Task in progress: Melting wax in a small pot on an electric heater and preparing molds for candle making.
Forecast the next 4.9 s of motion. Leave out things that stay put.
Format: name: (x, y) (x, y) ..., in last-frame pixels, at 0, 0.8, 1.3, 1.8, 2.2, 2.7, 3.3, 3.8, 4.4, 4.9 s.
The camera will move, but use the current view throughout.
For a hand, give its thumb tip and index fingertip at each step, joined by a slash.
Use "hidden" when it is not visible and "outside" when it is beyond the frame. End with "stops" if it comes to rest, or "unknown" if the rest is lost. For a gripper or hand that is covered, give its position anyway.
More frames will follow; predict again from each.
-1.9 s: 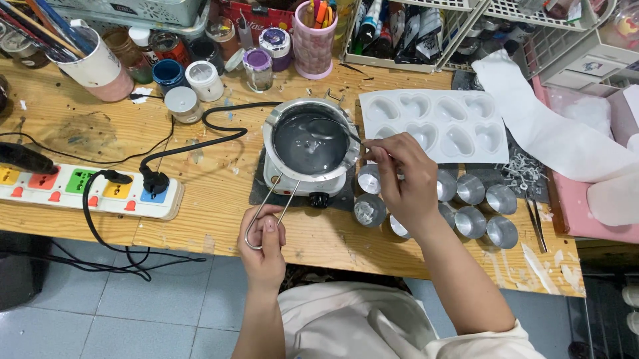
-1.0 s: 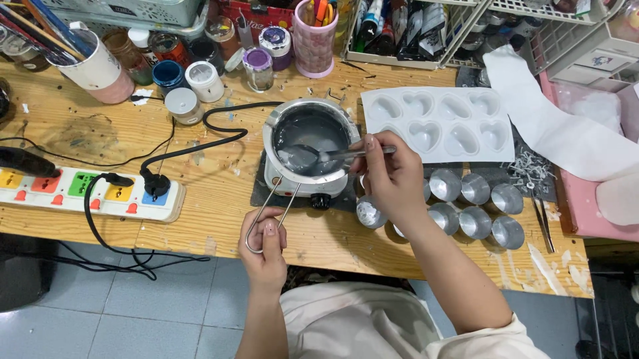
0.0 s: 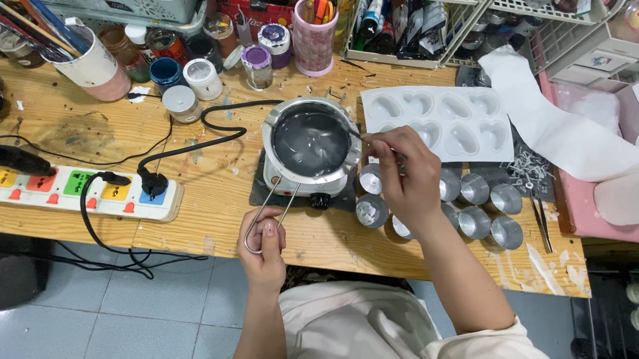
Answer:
metal spoon: (349, 133) (345, 148) (355, 133) (332, 151) (329, 148) (333, 145) (352, 151) (344, 149) (352, 159) (340, 158)
right hand: (378, 141)/(371, 140) (371, 135)/(361, 143) (387, 129)/(380, 131) (343, 165)/(344, 159) (338, 163)/(338, 154) (341, 162)/(344, 155) (364, 139)/(359, 147) (381, 137)/(367, 146) (361, 159)/(363, 158) (365, 146)/(354, 154)

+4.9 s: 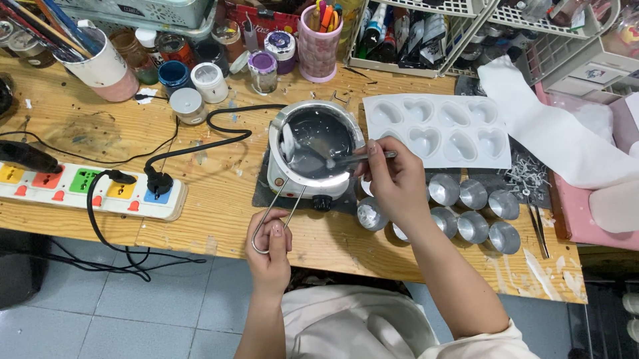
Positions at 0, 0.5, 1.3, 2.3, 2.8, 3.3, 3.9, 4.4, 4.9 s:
steel melting pot with wire handle: (316, 144) (317, 144) (316, 143) (318, 145) (294, 141) (313, 145) (318, 149) stops
metal spoon: (344, 160) (343, 162) (331, 171) (427, 173) (602, 204) (564, 177) (358, 147) (359, 150) (362, 150)
left hand: (279, 223)/(285, 215) (279, 222)/(285, 213) (278, 221)/(284, 213) (275, 222)/(280, 214) (243, 206)/(250, 209) (266, 219)/(270, 211) (279, 228)/(284, 219) stops
right hand: (369, 148)/(358, 155) (374, 158)/(364, 160) (360, 180)/(355, 180) (481, 174)/(454, 176) (635, 230)/(620, 223) (619, 207)/(596, 199) (363, 151)/(367, 153) (378, 139)/(369, 143) (377, 147)/(375, 149)

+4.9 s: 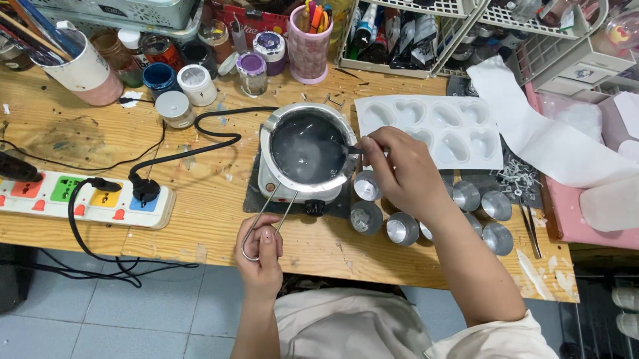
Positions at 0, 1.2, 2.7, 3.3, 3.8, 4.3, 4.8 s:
metal spoon: (349, 150) (341, 138) (341, 136) (340, 142) (342, 133) (337, 151) (340, 151)
right hand: (365, 145)/(362, 148) (363, 131)/(357, 135) (357, 142)/(355, 140) (370, 122)/(356, 134) (360, 139)/(357, 136) (346, 159)/(350, 157) (365, 128)/(354, 141)

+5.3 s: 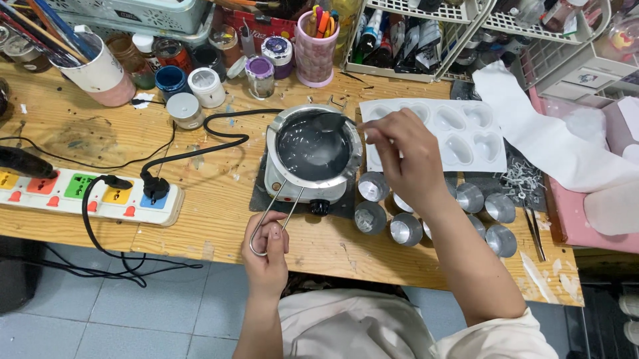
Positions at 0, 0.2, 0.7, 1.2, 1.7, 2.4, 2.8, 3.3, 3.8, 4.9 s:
metal spoon: (351, 126) (348, 142) (346, 150) (356, 146) (356, 131) (347, 151) (347, 153) (340, 155) (350, 144) (350, 149)
right hand: (370, 130)/(367, 129) (352, 147)/(359, 147) (368, 131)/(354, 144) (384, 123)/(371, 138) (387, 130)/(380, 133) (359, 160)/(362, 157) (360, 160)/(363, 159) (362, 151)/(357, 154) (370, 141)/(364, 143) (369, 140)/(364, 144)

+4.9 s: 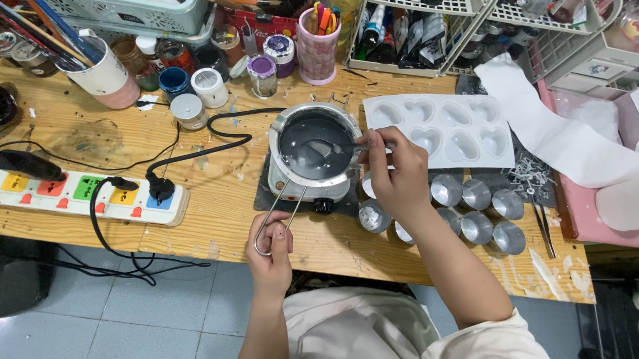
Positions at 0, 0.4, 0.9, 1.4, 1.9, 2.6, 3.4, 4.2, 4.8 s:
metal spoon: (351, 148) (357, 146) (350, 156) (350, 140) (353, 134) (350, 143) (341, 153) (349, 141) (353, 144)
right hand: (370, 138)/(366, 142) (377, 139)/(376, 140) (374, 143)/(368, 149) (364, 138)/(359, 138) (368, 137)/(368, 137) (376, 135)/(368, 138) (370, 133)/(358, 146) (361, 144)/(361, 143) (385, 129)/(371, 138)

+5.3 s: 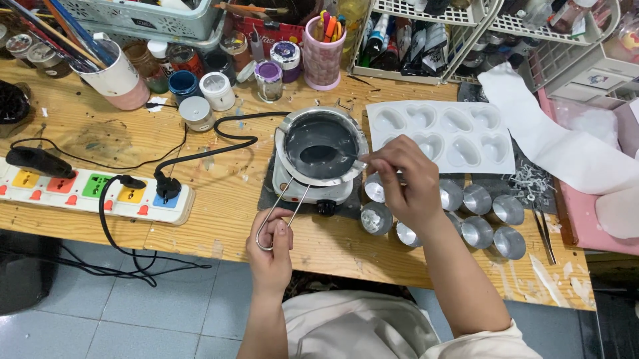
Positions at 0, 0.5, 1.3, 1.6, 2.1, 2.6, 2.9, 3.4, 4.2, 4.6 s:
metal spoon: (349, 158) (357, 150) (356, 150) (359, 148) (352, 162) (355, 158) (354, 158) (360, 154) (359, 143) (356, 151)
left hand: (284, 222)/(288, 214) (281, 221)/(286, 214) (270, 216)/(278, 210) stops
right hand: (373, 157)/(371, 159) (367, 151)/(368, 153) (387, 144)/(378, 148) (387, 153)/(382, 155) (369, 157)/(365, 160) (382, 151)/(377, 156) (388, 148)/(377, 155) (397, 143)/(384, 150) (377, 147)/(374, 148) (382, 136)/(368, 146)

